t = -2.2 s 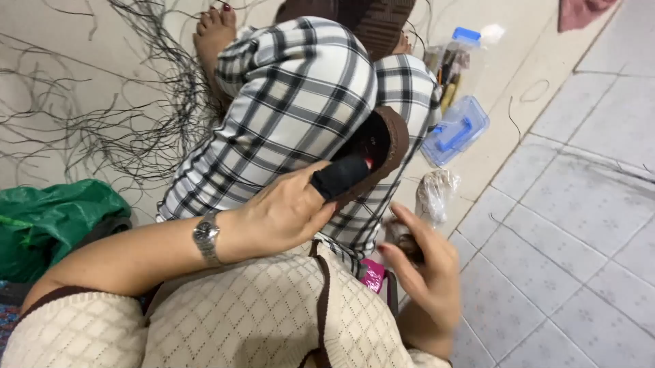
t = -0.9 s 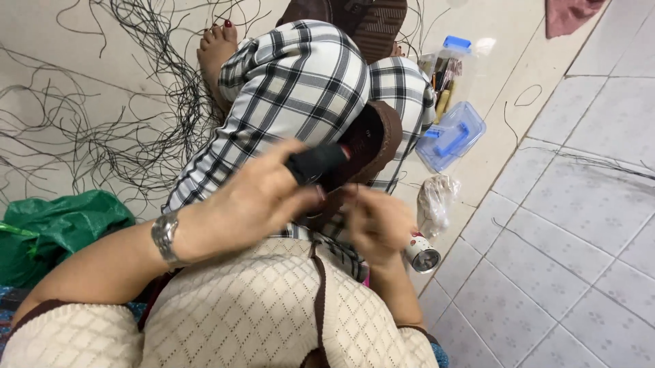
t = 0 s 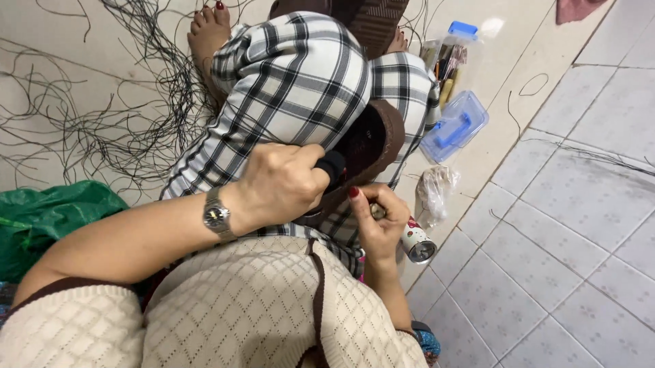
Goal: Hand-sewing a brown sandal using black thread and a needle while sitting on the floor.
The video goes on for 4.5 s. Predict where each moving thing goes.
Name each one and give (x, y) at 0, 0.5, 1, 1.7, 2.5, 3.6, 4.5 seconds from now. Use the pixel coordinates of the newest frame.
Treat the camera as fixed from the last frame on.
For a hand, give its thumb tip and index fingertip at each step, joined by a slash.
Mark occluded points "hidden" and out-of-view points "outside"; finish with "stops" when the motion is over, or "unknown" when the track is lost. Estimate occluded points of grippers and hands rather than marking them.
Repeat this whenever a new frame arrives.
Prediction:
brown sandal: (360, 158) (347, 163) (347, 163) (342, 179) (359, 155) (357, 152) (353, 157)
wooden-handled sewing awl: (375, 210) (376, 204) (378, 198) (372, 211) (359, 191) (370, 195) (355, 191)
black sewing thread: (346, 179) (311, 171) (304, 165) (327, 189) (340, 175) (339, 185) (336, 174)
left hand: (326, 166)/(304, 179) (254, 131)/(264, 121) (217, 34)/(128, 61) (362, 164)/(359, 149) (319, 221)/(342, 214) (318, 190)/(326, 183) (316, 184)/(322, 171)
right hand: (352, 190)/(350, 201) (362, 304)/(335, 286) (372, 203)/(361, 178) (373, 227)/(364, 194) (366, 205)/(363, 182) (375, 202)/(361, 176) (354, 194)/(354, 182)

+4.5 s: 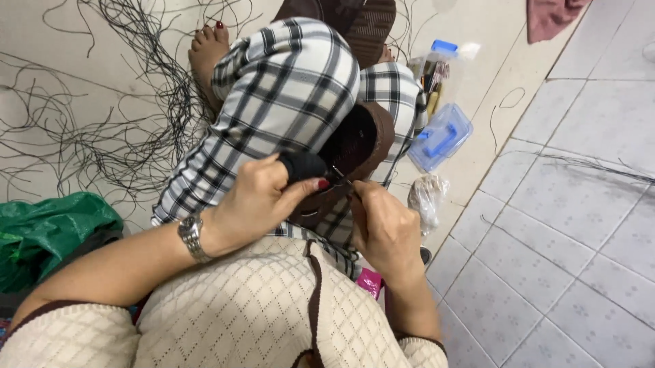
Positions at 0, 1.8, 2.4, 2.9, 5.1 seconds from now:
brown sandal: (350, 158) (348, 171) stops
wooden-handled sewing awl: (353, 192) (565, 291) (377, 215) (370, 167) (421, 166)
black sewing thread: (334, 176) (517, 233) (344, 197) (318, 157) (298, 157)
left hand: (315, 186)/(320, 172) (25, 1)/(27, 0) (325, 167)/(311, 175) (325, 198)/(294, 197) (43, 90)/(2, 82)
right hand: (352, 195)/(352, 183) (612, 301)/(622, 297) (353, 195)/(352, 199) (365, 151)/(403, 106) (401, 150)/(429, 125)

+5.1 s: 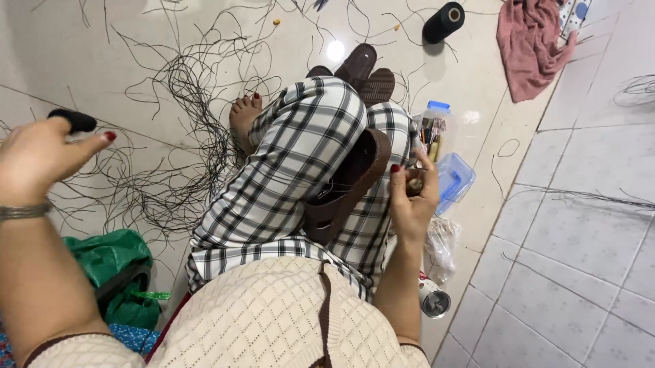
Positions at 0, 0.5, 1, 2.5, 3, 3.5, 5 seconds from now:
wooden-handled sewing awl: (413, 184) (384, 221) (374, 217) (365, 207) (363, 206) (384, 226) (593, 304)
black sewing thread: (307, 188) (332, 193) (330, 202) (344, 190) (346, 194) (355, 207) (520, 260)
left hand: (104, 129)/(74, 124) (344, 173)/(325, 158) (367, 180)/(357, 154) (323, 211)/(322, 207) (335, 202)/(333, 201) (342, 189)/(351, 181) unknown
right hand: (395, 171)/(418, 148) (383, 226)/(373, 199) (378, 222)/(364, 199) (364, 213)/(366, 204) (367, 210)/(363, 194) (356, 225)/(359, 224) (583, 287)/(626, 289)

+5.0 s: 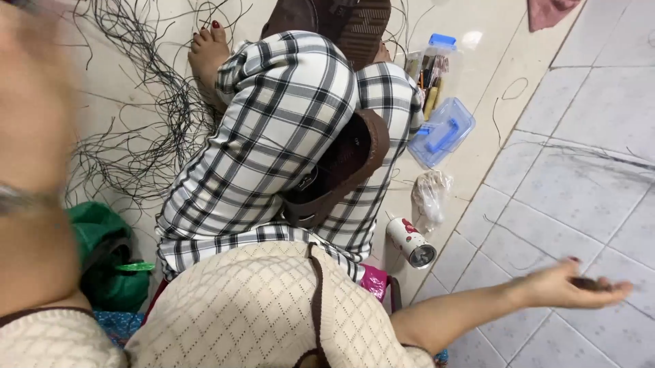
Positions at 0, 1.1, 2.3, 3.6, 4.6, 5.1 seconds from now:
brown sandal: (340, 171) (340, 171) (339, 184) (344, 160) (349, 168) (351, 157)
wooden-handled sewing awl: (585, 283) hidden (370, 219) (357, 189) (410, 215) (365, 216)
black sewing thread: (517, 237) (304, 184) (324, 193) (333, 169) (369, 198) (333, 189)
right hand: (577, 265)/(622, 271) (344, 285)/(324, 267) (370, 232)/(361, 201) (359, 188)/(357, 179) (375, 211)/(376, 211) (366, 200)/(361, 190)

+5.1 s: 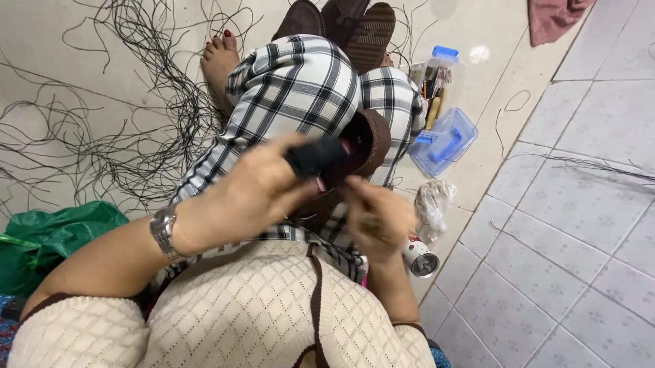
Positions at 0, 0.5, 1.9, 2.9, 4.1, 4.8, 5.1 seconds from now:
brown sandal: (356, 158) (346, 172) (346, 172) (341, 177) (354, 171) stops
wooden-handled sewing awl: (368, 217) (492, 221) (382, 203) (370, 190) (404, 231) (384, 217) (387, 219)
black sewing thread: (338, 189) (396, 198) (294, 152) (338, 172) (364, 208) (348, 202) (351, 208)
left hand: (303, 180)/(309, 165) (284, 149)/(291, 141) (260, 91)/(222, 72) (374, 164)/(362, 126) (336, 186)/(350, 172) (341, 180)/(345, 172) (345, 178)/(344, 172)
right hand: (370, 201)/(365, 191) (487, 215)/(507, 203) (381, 205)/(367, 178) (370, 208)/(367, 181) (381, 228)/(381, 207) (353, 218)/(357, 213) (367, 211)/(370, 210)

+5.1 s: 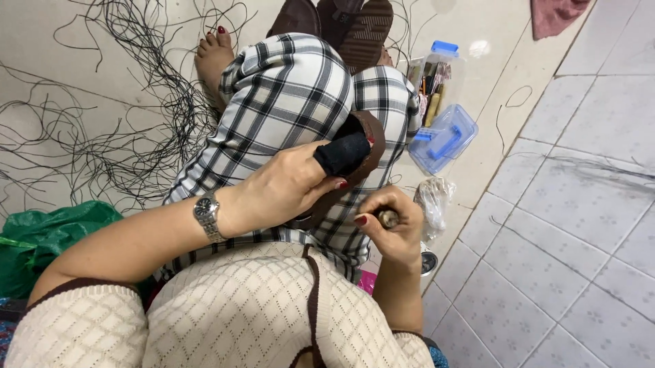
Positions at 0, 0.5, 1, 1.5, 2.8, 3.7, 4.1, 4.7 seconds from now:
brown sandal: (350, 172) (342, 165) (342, 165) (342, 165) (342, 165) (337, 177) (336, 180) (349, 160)
wooden-handled sewing awl: (386, 218) (376, 221) (557, 257) (443, 199) (395, 201) (395, 208) (383, 207) (374, 185)
black sewing thread: (350, 206) (346, 192) (507, 221) (320, 153) (325, 153) (333, 173) (334, 178) (255, 109)
left hand: (344, 176)/(343, 170) (317, 173)/(305, 179) (145, 22)/(114, 14) (270, 150)/(281, 136) outside/(68, 5) (371, 161)/(354, 125) (375, 162)/(356, 125) (336, 168)/(323, 167)
right hand: (366, 209)/(369, 208) (358, 221)/(344, 205) (615, 281)/(596, 251) (429, 188)/(441, 172) (385, 209)/(379, 177) (388, 215)/(373, 178) (384, 218)/(375, 186) (375, 196)/(377, 176)

